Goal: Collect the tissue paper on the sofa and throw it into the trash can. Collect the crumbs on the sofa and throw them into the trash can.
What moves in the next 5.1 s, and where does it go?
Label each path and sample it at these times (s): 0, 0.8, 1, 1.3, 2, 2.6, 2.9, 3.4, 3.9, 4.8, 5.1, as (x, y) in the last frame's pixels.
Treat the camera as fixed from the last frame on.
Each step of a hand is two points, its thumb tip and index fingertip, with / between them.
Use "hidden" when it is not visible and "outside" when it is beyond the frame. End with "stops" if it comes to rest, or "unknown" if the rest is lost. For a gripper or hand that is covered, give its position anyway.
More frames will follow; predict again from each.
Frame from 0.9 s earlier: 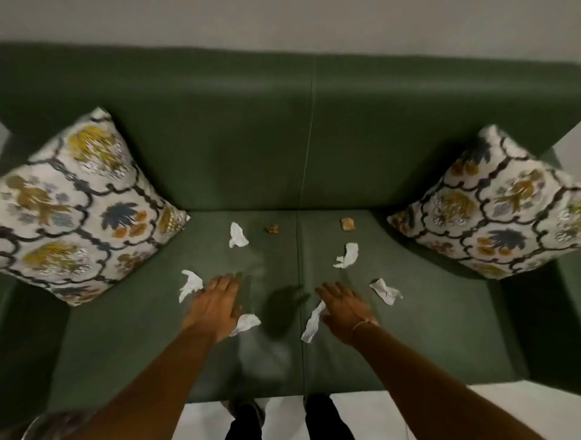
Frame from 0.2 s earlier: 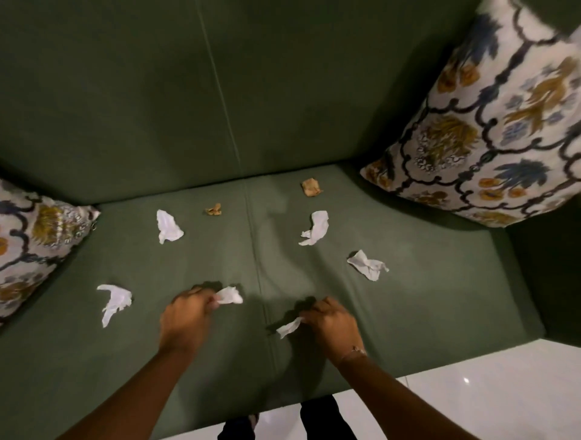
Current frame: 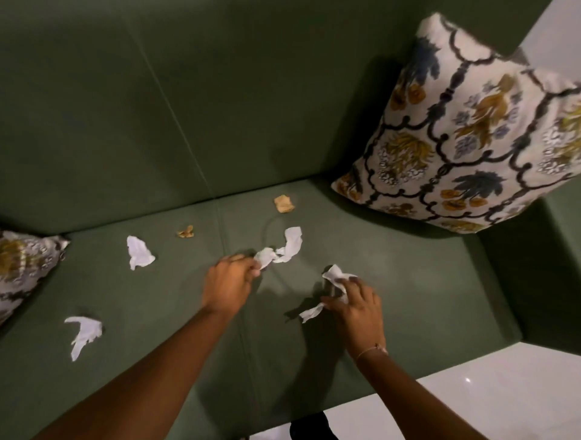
crumpled white tissue: (264, 258) (252, 286) (178, 341) outside outside hidden hidden hidden hidden hidden hidden
crumpled white tissue: (290, 244) (258, 262) (182, 307) outside outside hidden hidden hidden hidden hidden hidden
crumpled white tissue: (311, 313) (315, 320) (264, 341) (124, 421) outside hidden hidden hidden hidden hidden hidden
crumpled white tissue: (337, 277) (304, 300) (251, 324) (101, 412) outside hidden hidden hidden hidden hidden hidden
crumpled white tissue: (86, 334) (86, 334) (86, 334) (86, 334) (86, 334) (86, 334) (86, 334) (86, 334) (86, 334) (74, 354) outside
crumpled white tissue: (139, 253) (139, 253) (139, 253) (139, 253) (139, 253) (139, 253) (139, 253) (139, 253) (139, 253) (136, 283) (61, 391)
left hand: (257, 271)/(259, 269) (254, 276)/(255, 271) (185, 327)/(186, 323) outside outside outside outside (164, 257)/(172, 241) (188, 246)/(193, 246) (51, 361)/(67, 354) outside
right hand: (328, 316)/(325, 303) (321, 309)/(315, 293) (268, 327)/(265, 317) (122, 404)/(112, 395) outside outside (38, 423)/(47, 402) (271, 219)/(265, 202) (281, 219)/(279, 213) (132, 284)/(133, 287) (38, 402)/(48, 386)

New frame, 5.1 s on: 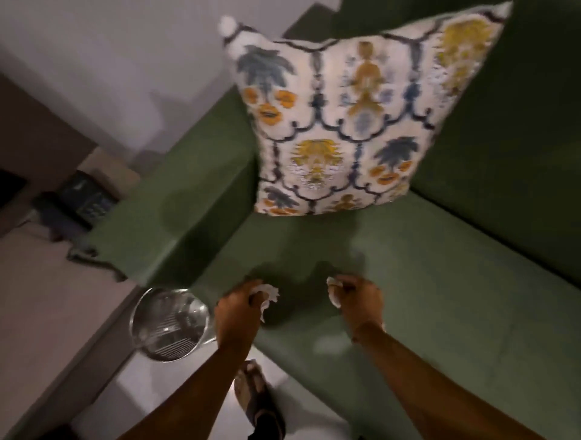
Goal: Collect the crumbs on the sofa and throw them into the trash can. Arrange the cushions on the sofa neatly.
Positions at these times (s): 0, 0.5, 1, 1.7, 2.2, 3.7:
crumpled white tissue: (267, 296) (155, 330) hidden hidden hidden hidden
crumpled white tissue: (333, 290) (174, 327) hidden hidden hidden hidden
floral patterned cushion: (350, 122) (350, 122) (350, 122) (333, 126) (475, 158) outside
left hand: (261, 293)/(263, 285) (146, 327)/(141, 334) (160, 333)/(161, 328) (290, 177)/(276, 167) (382, 181)/(394, 159) outside
right hand: (326, 286)/(330, 279) (171, 319)/(178, 320) (193, 316)/(187, 306) (397, 171)/(410, 146) (501, 227)/(541, 216) outside

